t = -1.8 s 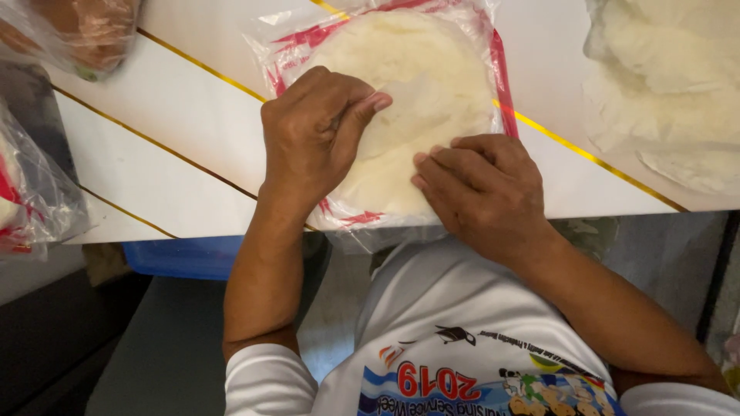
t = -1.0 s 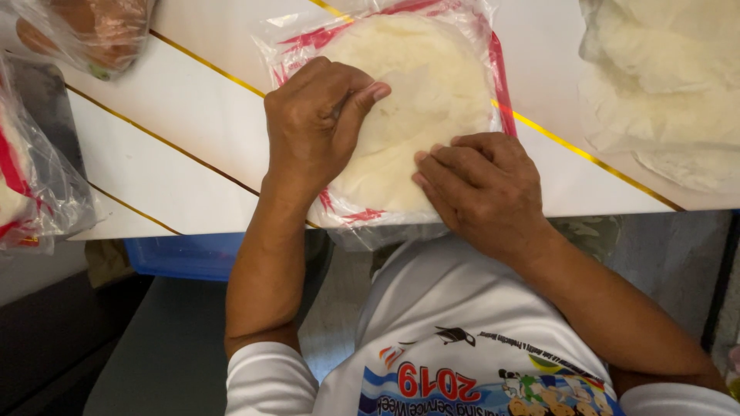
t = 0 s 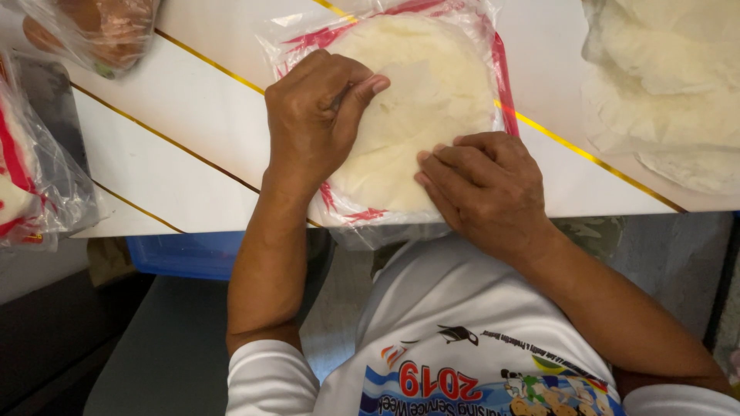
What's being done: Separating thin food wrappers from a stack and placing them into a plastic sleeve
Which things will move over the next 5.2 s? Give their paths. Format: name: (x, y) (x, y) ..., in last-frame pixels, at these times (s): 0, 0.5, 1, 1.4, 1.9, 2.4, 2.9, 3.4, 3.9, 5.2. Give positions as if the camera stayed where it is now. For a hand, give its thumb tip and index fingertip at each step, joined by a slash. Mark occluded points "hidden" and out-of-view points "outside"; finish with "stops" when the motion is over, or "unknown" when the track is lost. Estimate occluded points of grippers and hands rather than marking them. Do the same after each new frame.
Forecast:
single thin round wrapper: (405, 104) (405, 104) (405, 105) (400, 106) (354, 127) (337, 143) (361, 172) (420, 144) (437, 147) (418, 137)
wrapper stack on red-printed plastic sleeve: (395, 133) (395, 133) (395, 133) (395, 133) (376, 142) (360, 159) (387, 160) (426, 139) (439, 150) (434, 142)
left hand: (381, 73)/(369, 91) (380, 70)/(369, 89) (376, 70)/(365, 89) (377, 149)/(354, 93) (320, 226)/(322, 219) (310, 255)/(301, 237) (362, 248)/(343, 223) (463, 257)/(457, 238) (385, 207)/(357, 171) (331, 173)/(318, 130)
right hand: (419, 167)/(422, 158) (418, 166)/(422, 160) (417, 166)/(421, 160) (415, 176)/(427, 156) (343, 171)/(305, 159) (318, 189)/(335, 191) (366, 214)/(391, 219) (453, 182)/(482, 192) (459, 212)/(477, 222) (431, 187)/(416, 173)

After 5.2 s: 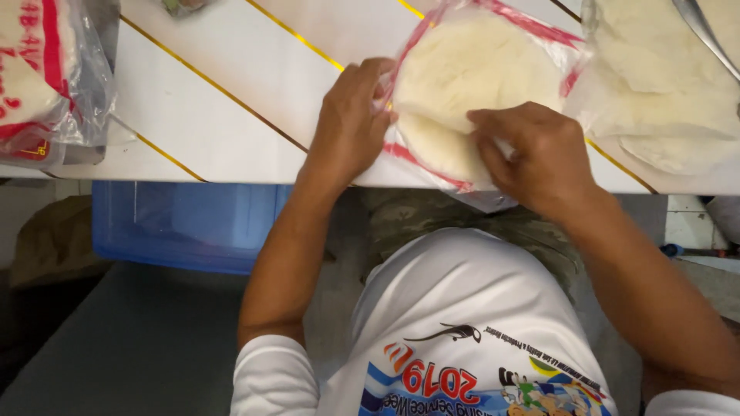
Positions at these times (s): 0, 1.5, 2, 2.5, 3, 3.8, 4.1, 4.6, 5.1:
single thin round wrapper: (480, 83) (455, 106) (451, 101) (455, 97) (448, 99) (449, 89) (457, 90) (466, 89) (475, 90)
wrapper stack on red-printed plastic sleeve: (476, 106) (462, 133) stops
left hand: (387, 120)/(394, 69) (416, 184)/(416, 175) (416, 182)/(415, 175) (424, 190)/(414, 174) (442, 183)/(431, 162) stops
right hand: (482, 132)/(473, 116) (463, 109)/(467, 109) (474, 96)/(479, 97) (481, 89)/(488, 94) (441, 127)/(449, 102) (455, 81)/(466, 82) (471, 71)/(482, 78) (491, 62)/(498, 68) (507, 60)/(521, 67)

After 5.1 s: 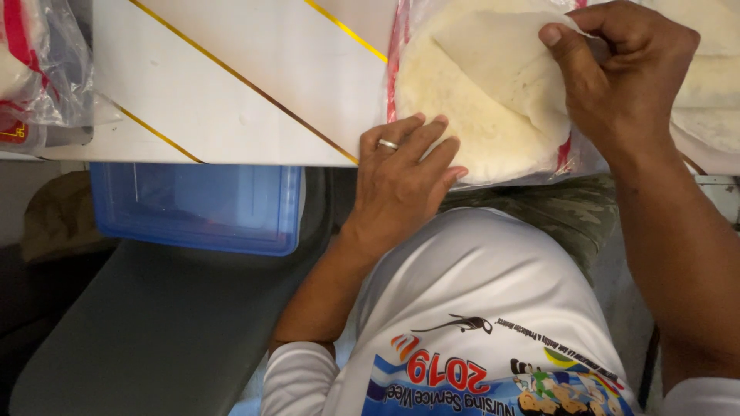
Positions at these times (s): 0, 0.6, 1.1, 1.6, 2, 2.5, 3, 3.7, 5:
single thin round wrapper: (506, 58) (515, 56) (523, 51) (514, 47) (515, 52) (529, 41) (534, 40) (531, 32) (531, 30)
wrapper stack on red-printed plastic sleeve: (483, 102) (483, 102) (483, 102) (483, 102) (483, 102) (499, 92) (514, 83) (511, 80) (515, 73)
left hand: (463, 165)/(452, 148) (466, 160)/(452, 138) (460, 48)/(470, 18) (464, 67)/(466, 27) (454, 66)/(466, 30) (464, 48)/(455, 35) (497, 47)/(488, 33) (504, 126)/(496, 116) (502, 129)/(496, 117)
right hand: (550, 21)/(565, 30) (563, 19)/(575, 28) (529, 65)/(549, 35) (517, 63)/(543, 35) (550, 53)/(541, 34) (598, 47)/(568, 16) (590, 47)/(557, 17) outside outside/(626, 23)

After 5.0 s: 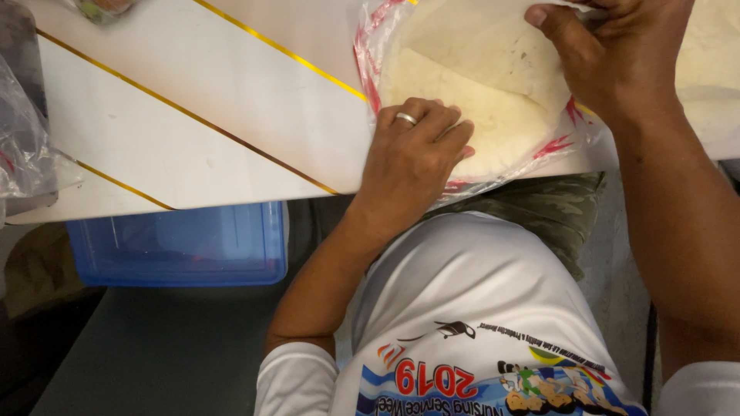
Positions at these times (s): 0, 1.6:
right hand: (533, 5)/(574, 31) (505, 54)/(535, 18)

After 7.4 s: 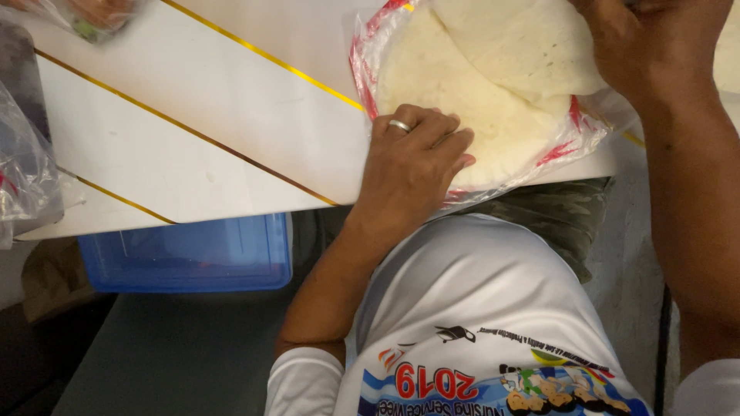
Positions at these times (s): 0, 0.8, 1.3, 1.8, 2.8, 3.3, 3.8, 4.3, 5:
single thin round wrapper: (523, 40) (529, 40) (587, 45) (687, 54) (608, 76) (671, 3) outside outside outside
wrapper stack on red-printed plastic sleeve: (472, 95) (472, 95) (472, 95) (496, 83) (542, 80) stops
left hand: (470, 157)/(460, 146) (469, 156)/(460, 144) (466, 154)/(462, 141) (495, 157)/(484, 102) (568, 106)/(534, 87) outside outside outside outside

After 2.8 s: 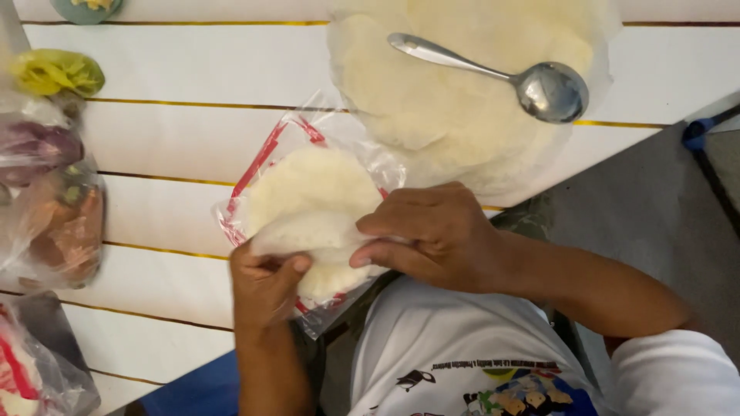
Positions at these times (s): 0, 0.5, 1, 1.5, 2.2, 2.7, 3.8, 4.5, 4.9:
single thin round wrapper: (318, 235) (336, 175) (419, 32) (411, 4) (419, 5) (413, 12) (433, 5) stops
metal spoon: (497, 75) (497, 75) (497, 75) (497, 75) (497, 75) (497, 75) (500, 74) (512, 79) (527, 86)
left hand: (310, 258)/(309, 234) (298, 170)/(279, 182) outside outside (348, 48)/(368, 19) (368, 62)/(353, 11) (398, 63)/(401, 71) (400, 57)/(395, 78) (401, 64)/(397, 75)
right hand: (355, 262)/(364, 232) (388, 178)/(391, 160) (471, 11)/outside outside (460, 27)/outside (458, 34)/outside (512, 85)/(512, 66) (528, 92)/(535, 69) (556, 127)/(580, 87)

